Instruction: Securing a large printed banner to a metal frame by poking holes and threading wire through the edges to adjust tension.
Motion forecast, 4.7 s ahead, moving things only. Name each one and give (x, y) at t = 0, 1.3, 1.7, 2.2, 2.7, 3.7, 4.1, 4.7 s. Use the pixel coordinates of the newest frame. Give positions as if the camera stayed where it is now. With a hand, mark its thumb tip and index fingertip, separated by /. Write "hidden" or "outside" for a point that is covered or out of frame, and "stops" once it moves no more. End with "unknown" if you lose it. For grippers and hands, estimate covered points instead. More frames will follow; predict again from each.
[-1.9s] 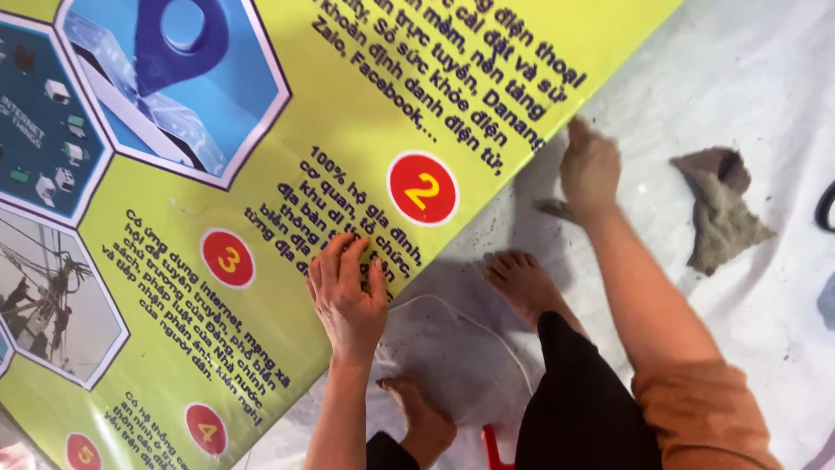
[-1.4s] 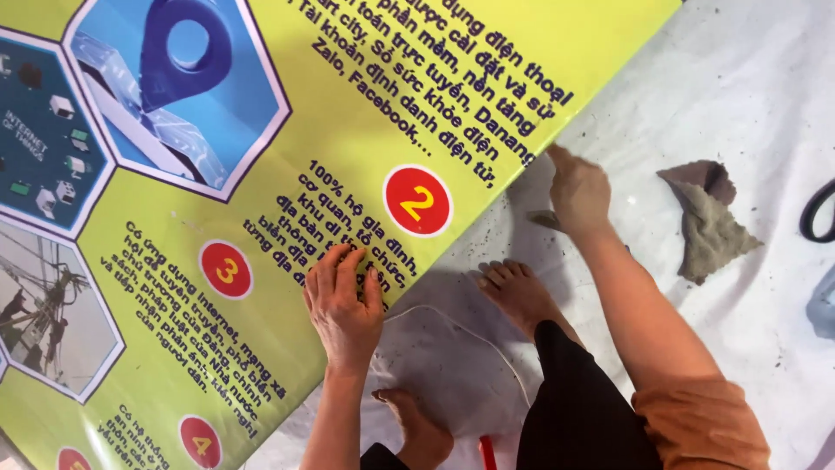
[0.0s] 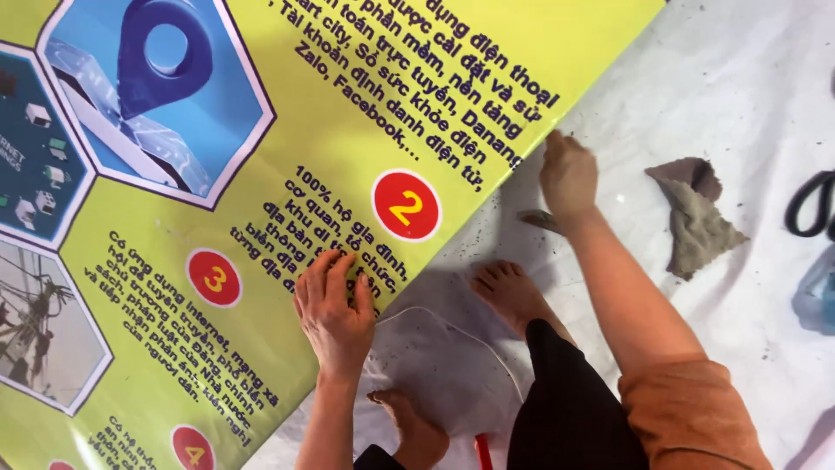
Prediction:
thin metal poking tool: hidden hidden (511, 187) (526, 215) (515, 294) (511, 294) (519, 295) (523, 300)
left hand: (364, 275)/(355, 259) (362, 278)/(355, 263) (369, 276)/(361, 261) (370, 301)/(366, 286) (514, 282)/(518, 291) (454, 281)/(472, 302) (491, 293)/(485, 269) (514, 284)/(504, 269)
right hand: (552, 152)/(546, 144) (544, 155)/(544, 143) (507, 197)/(498, 191) (531, 215)/(518, 214) (523, 294)/(515, 306) (515, 292)/(514, 307) (521, 292)/(516, 305) (527, 300)/(522, 310)

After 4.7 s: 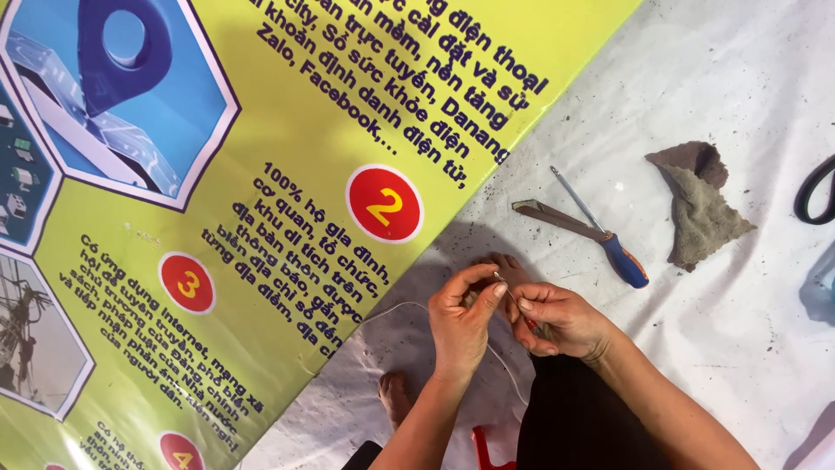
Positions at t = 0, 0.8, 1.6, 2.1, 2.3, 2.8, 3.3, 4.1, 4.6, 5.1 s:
thin metal poking tool: (518, 300) (508, 312) (500, 308) hidden hidden hidden hidden hidden hidden hidden
left hand: (505, 288)/(495, 271) (443, 266)/(460, 285) (482, 296)/(487, 287) (487, 339)/(473, 341) (528, 415)/(546, 368) (316, 333)/(295, 316) (312, 307)/(287, 294) (313, 306)/(293, 292) (314, 300)/(299, 289) (314, 299)/(299, 289)
right hand: (522, 299)/(517, 311) (510, 309)/(504, 320) (503, 308)/(498, 316) (515, 267)/(500, 235) (518, 220)/(489, 190) (516, 214)/(494, 183) (518, 215)/(495, 181) (506, 210)/(500, 197) (507, 213)/(504, 205) (517, 206)/(501, 189)

